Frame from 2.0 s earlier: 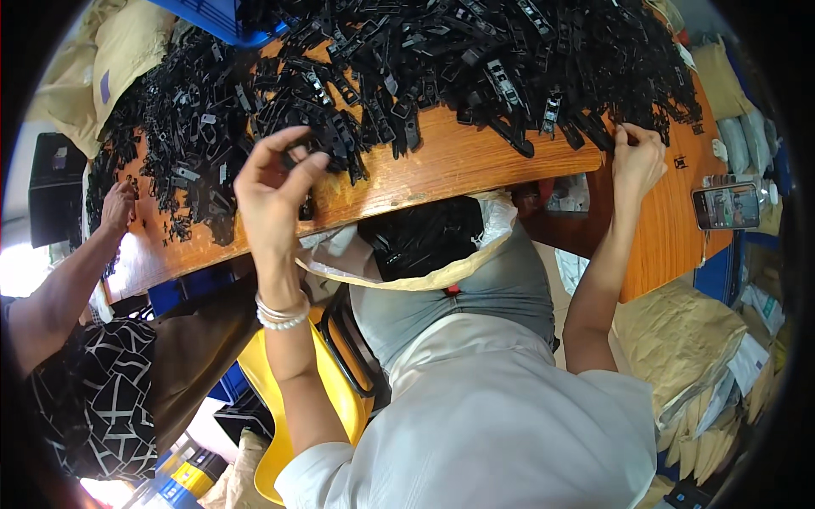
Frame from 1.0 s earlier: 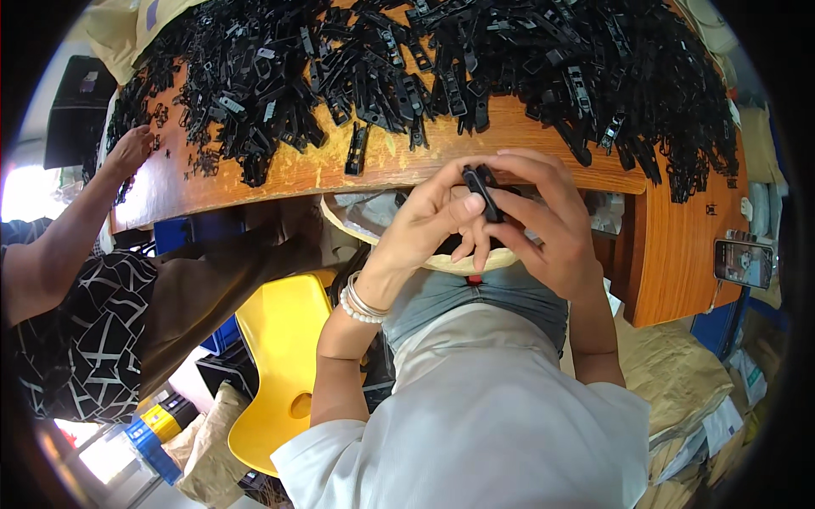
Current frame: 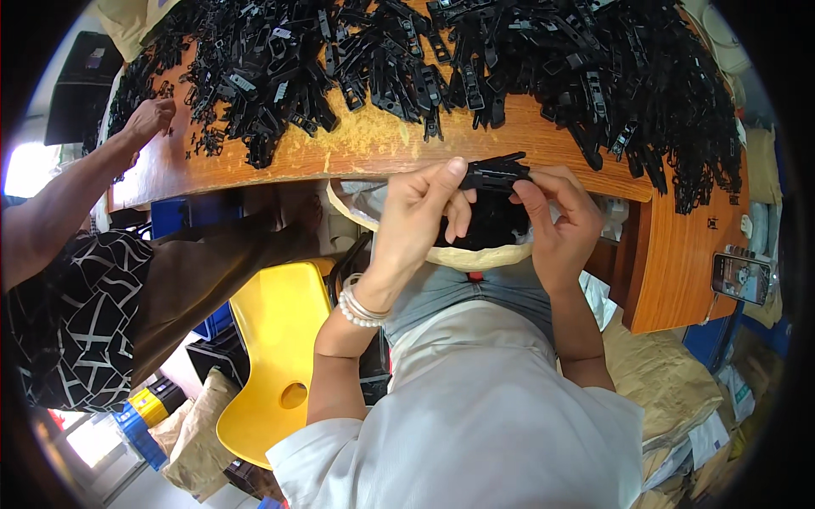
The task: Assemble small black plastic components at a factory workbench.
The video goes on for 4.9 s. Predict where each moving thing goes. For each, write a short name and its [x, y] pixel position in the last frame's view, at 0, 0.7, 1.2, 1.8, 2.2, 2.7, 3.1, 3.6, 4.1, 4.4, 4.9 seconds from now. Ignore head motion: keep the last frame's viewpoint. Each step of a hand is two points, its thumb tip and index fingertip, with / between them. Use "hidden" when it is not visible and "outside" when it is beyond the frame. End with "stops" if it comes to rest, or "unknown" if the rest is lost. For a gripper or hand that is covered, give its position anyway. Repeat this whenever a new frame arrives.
black plastic latch housing: [494, 178] [532, 174] [542, 186] [539, 160] [491, 200] [501, 193] [495, 202] hidden hidden hidden hidden
black plastic cover strip: hidden hidden hidden [482, 46] [480, 136] [500, 164] [494, 190] hidden hidden hidden hidden
black plastic latch housing: hidden hidden hidden hidden hidden hidden hidden hidden hidden [326, 95] [490, 170]
left hand: [455, 162]/[471, 195] [520, 135]/[519, 131] outside [442, 38]/[455, 32] [482, 115]/[480, 129] [490, 209]/[495, 158] [487, 219]/[500, 175] [290, 94]/[290, 81] [285, 77]/[278, 69] [338, 91]/[320, 71] [488, 191]/[488, 150]
right hand: [518, 188]/[523, 179] [545, 189]/[541, 167] [562, 204]/[558, 184] [564, 177]/[557, 153] [524, 201]/[520, 173] [523, 199]/[529, 171] [519, 205]/[521, 173] [517, 213]/[508, 200] [644, 188]/[642, 176] [680, 162]/[684, 160] [610, 190]/[614, 178]

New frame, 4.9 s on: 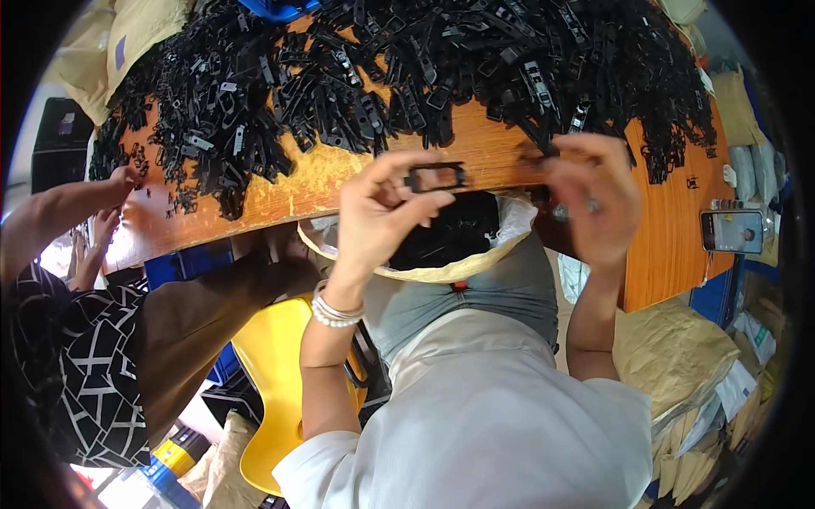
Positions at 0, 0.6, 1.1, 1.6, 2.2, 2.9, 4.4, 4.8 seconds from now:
black plastic latch housing: [436, 177] [480, 194] [492, 147] [451, 155] [493, 151] [480, 175] [437, 222] hidden
black plastic lever: hidden hidden [388, 140] [450, 142] hidden hidden hidden hidden
left hand: [438, 198]/[431, 158] [441, 189]/[445, 173] [404, 129]/[398, 123] [421, 159]/[420, 157] [463, 127]/[462, 133] [372, 15]/[369, 9] [438, 242]/[431, 195] [254, 142]/[246, 141]
right hand: [563, 172]/[564, 158] [494, 216]/[499, 193] [507, 167]/[507, 158] [481, 159]/[476, 157] [505, 159]/[496, 141] [505, 182]/[501, 163] [475, 208]/[464, 186] [486, 213]/[472, 206]

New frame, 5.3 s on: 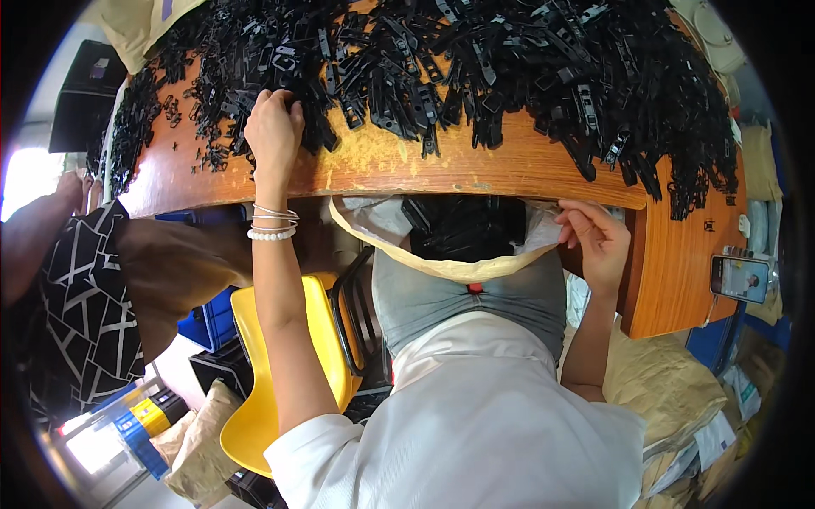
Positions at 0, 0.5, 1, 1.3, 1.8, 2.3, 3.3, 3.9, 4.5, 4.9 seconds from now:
black plastic latch housing: hidden hidden [305, 72] [377, 107] [492, 169] [502, 206] [491, 202] [560, 183] [535, 194] [527, 188]
small black spring clip: hidden hidden [677, 211] [668, 207] [634, 199] hidden hidden hidden hidden hidden
left hand: [296, 99]/[287, 95] [302, 84]/[289, 78] [318, 75]/[299, 65] [384, 120]/[383, 87] [479, 146]/[509, 143] [495, 172]/[514, 208] [495, 173]/[508, 203] [508, 289]/[511, 290] unknown
right hand: [573, 212]/[562, 201] [607, 221]/[598, 208] [675, 211]/[682, 211] [672, 215]/[677, 215] [651, 219]/[654, 209] [531, 218]/[529, 204] [514, 216]/[511, 202] [568, 192]/[556, 180] [550, 195]/[539, 197] [543, 192]/[533, 194]

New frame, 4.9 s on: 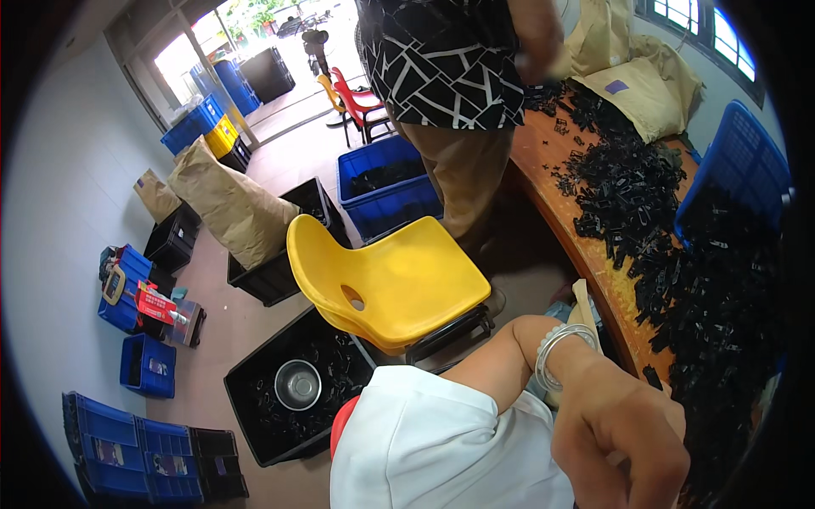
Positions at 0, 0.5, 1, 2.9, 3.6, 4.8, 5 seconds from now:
black plastic latch housing: [652, 378] [651, 391] [640, 400] [651, 352] [635, 359] [617, 374] [614, 377]
right hand: [655, 386]/[649, 384] [652, 400]/[648, 395] [644, 408]/[640, 407] [660, 368]/[656, 367] [636, 377]/[643, 373] [623, 387]/[625, 381] [619, 389]/[621, 384]

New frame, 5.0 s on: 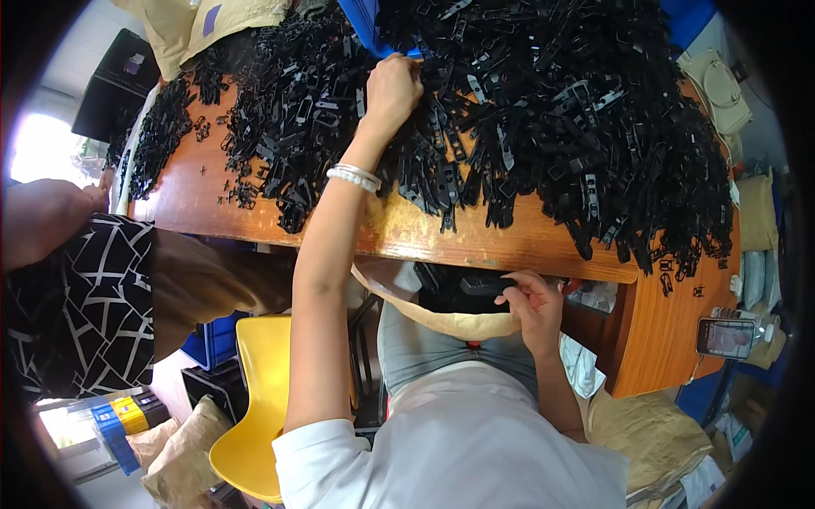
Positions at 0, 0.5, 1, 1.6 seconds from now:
black plastic latch housing: [488, 286] [482, 282] [481, 285] [508, 259]
black plastic cover strip: hidden hidden [412, 51] [495, 220]
left hand: [414, 70]/[412, 66] [405, 51]/[393, 52] [400, 66]/[398, 66] [492, 216]/[498, 200]
right hand: [506, 292]/[503, 282] [502, 287]/[499, 275] [501, 290]/[497, 277] [532, 268]/[528, 249]

